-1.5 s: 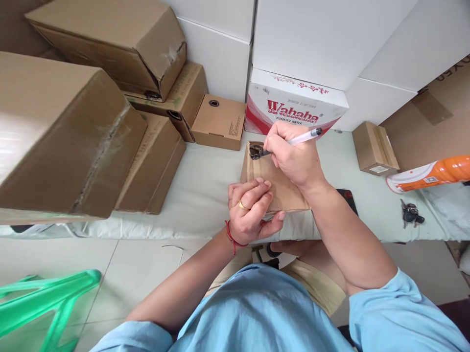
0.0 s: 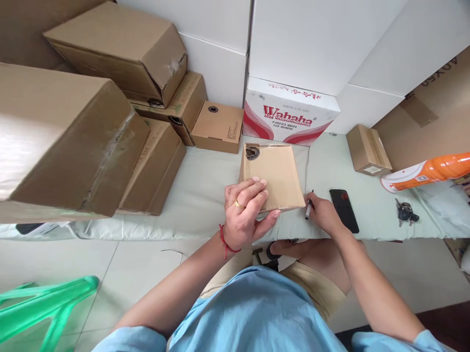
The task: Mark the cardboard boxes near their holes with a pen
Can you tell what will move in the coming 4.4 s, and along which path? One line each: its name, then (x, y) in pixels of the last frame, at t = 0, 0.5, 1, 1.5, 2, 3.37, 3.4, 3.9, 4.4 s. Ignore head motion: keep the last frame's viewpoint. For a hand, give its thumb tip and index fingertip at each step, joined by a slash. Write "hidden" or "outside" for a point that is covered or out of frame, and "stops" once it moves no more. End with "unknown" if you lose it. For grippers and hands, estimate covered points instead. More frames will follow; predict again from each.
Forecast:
wide plain cardboard box: (273, 176) (282, 204) (295, 172) (290, 155) (298, 155) hidden hidden (295, 158) (291, 160)
black smartphone: (344, 210) (342, 208) (346, 210) (356, 214) (329, 183) (361, 205) (360, 204) (364, 203) (340, 203)
left hand: (277, 210)/(271, 194) (284, 246)/(286, 239) (277, 208)/(279, 209) (273, 178)/(250, 160) (279, 177)/(274, 169) unknown
right hand: (308, 204)/(304, 201) (332, 220)/(350, 212) (332, 219)/(349, 218) (345, 220)/(348, 218) (326, 180)/(324, 177) (287, 201)/(329, 179) (286, 202)/(328, 179) (317, 207)/(358, 195) (326, 210)/(344, 204)

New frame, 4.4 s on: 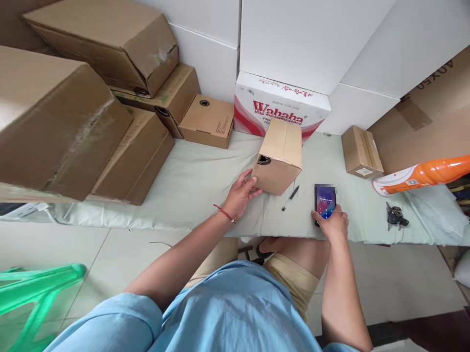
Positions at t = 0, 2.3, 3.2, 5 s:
wide plain cardboard box: (279, 157) (180, 151) stops
long narrow cardboard box with white label: (361, 153) (354, 153) (250, 211) (257, 207)
black smartphone: (325, 203) (358, 207) stops
left hand: (258, 178)/(252, 171) (227, 217)/(233, 209) (205, 215)/(212, 192) (208, 217)/(219, 204)
right hand: (313, 210)/(333, 206) (360, 172)/(371, 167) (303, 223)/(283, 230) unknown

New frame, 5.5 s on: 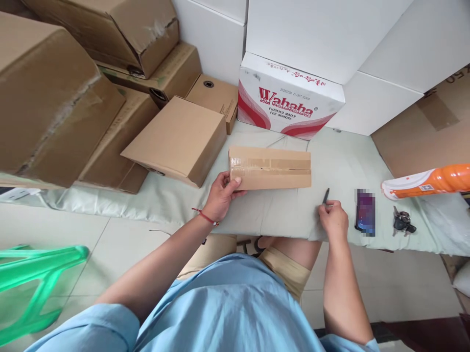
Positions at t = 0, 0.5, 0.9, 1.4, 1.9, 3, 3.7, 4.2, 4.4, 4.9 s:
long narrow cardboard box with white label: (269, 168) (271, 169) (278, 171) (283, 167) (272, 175) (282, 179) (267, 188) (253, 198) (267, 201) (265, 212)
white pen with black grip: (325, 200) (329, 198) (334, 194) stops
left hand: (240, 177)/(236, 174) (240, 178)/(237, 176) (248, 188)/(240, 171) (247, 189)/(242, 166) (245, 186)/(241, 177) (232, 189)/(231, 176) (225, 198)/(217, 168) (227, 179)/(219, 151) (251, 175)/(235, 150) (255, 179)/(250, 161)
right hand: (322, 207)/(325, 203) (318, 178)/(319, 176) (316, 178)/(308, 181) (311, 183)/(314, 179) (309, 197)/(319, 181) (313, 215)/(330, 194) (315, 208)/(308, 214) (291, 239)/(294, 252) (299, 246)/(304, 261) (303, 250)/(298, 255)

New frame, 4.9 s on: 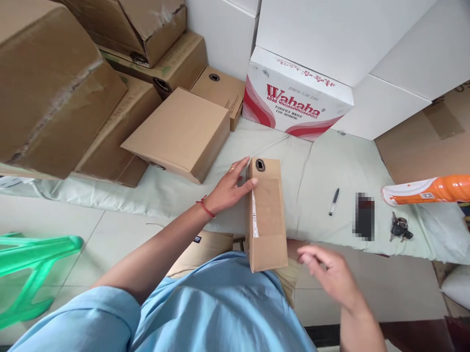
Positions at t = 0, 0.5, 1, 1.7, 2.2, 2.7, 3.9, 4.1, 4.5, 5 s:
white pen with black grip: (333, 201) (332, 202) (350, 173) (291, 156) (286, 155) (285, 156) (283, 154) (285, 154) (289, 154) (291, 156)
left hand: (258, 180)/(254, 160) (273, 225)/(274, 228) (285, 222)/(292, 211) stops
right hand: (303, 252)/(297, 258) (341, 204)/(332, 196) (334, 175)/(340, 177) (277, 154)/(276, 160) (271, 153)/(271, 159) (271, 157)/(271, 163) (270, 151)/(270, 159) (273, 152)/(272, 159) (277, 153)/(275, 159) (279, 156)/(279, 163)

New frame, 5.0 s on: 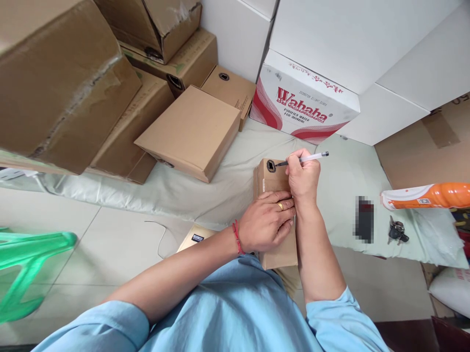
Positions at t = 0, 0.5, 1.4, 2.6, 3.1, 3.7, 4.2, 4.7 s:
long narrow cardboard box with white label: (276, 214) (276, 214) (276, 214) (277, 214) (276, 213) (276, 213) (258, 214) (282, 221)
white pen with black grip: (303, 158) (303, 161) (300, 160) (299, 159) (301, 160) (318, 214) (305, 205) (305, 205)
left hand: (292, 222)/(298, 215) (292, 222)/(299, 214) (291, 223)/(298, 216) (292, 222)/(297, 216) (292, 222)/(297, 216) (291, 221)/(298, 211) (221, 205)/(225, 204) (253, 250)/(268, 238)
right hand: (290, 158)/(289, 165) (289, 159)/(290, 166) (285, 161)/(286, 168) (282, 160)/(282, 166) (287, 160)/(287, 167) (315, 210)/(309, 204) (299, 237)/(307, 214) (267, 278)/(315, 243)

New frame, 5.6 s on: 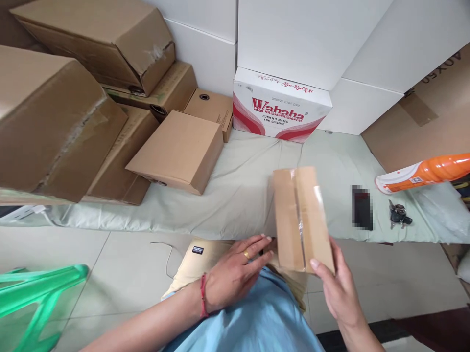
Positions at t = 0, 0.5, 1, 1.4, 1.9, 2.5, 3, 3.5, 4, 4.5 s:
wide plain cardboard box: (178, 152) (178, 152) (178, 152) (178, 152) (201, 152) (258, 216) (265, 217) (278, 206) (256, 192) (263, 173)
long narrow cardboard box with white label: (302, 220) (360, 158) (359, 147) stops
left hand: (253, 265)/(270, 256) (180, 267)/(187, 264) (168, 249)/(176, 242) (153, 195)/(138, 186) (175, 192)/(168, 180) (256, 280)/(276, 242) (205, 222)/(204, 217) (229, 224)/(229, 203) (217, 218)/(216, 206) (229, 203)/(225, 188)
right hand: (314, 254)/(323, 232) (372, 164)/(373, 166) unknown

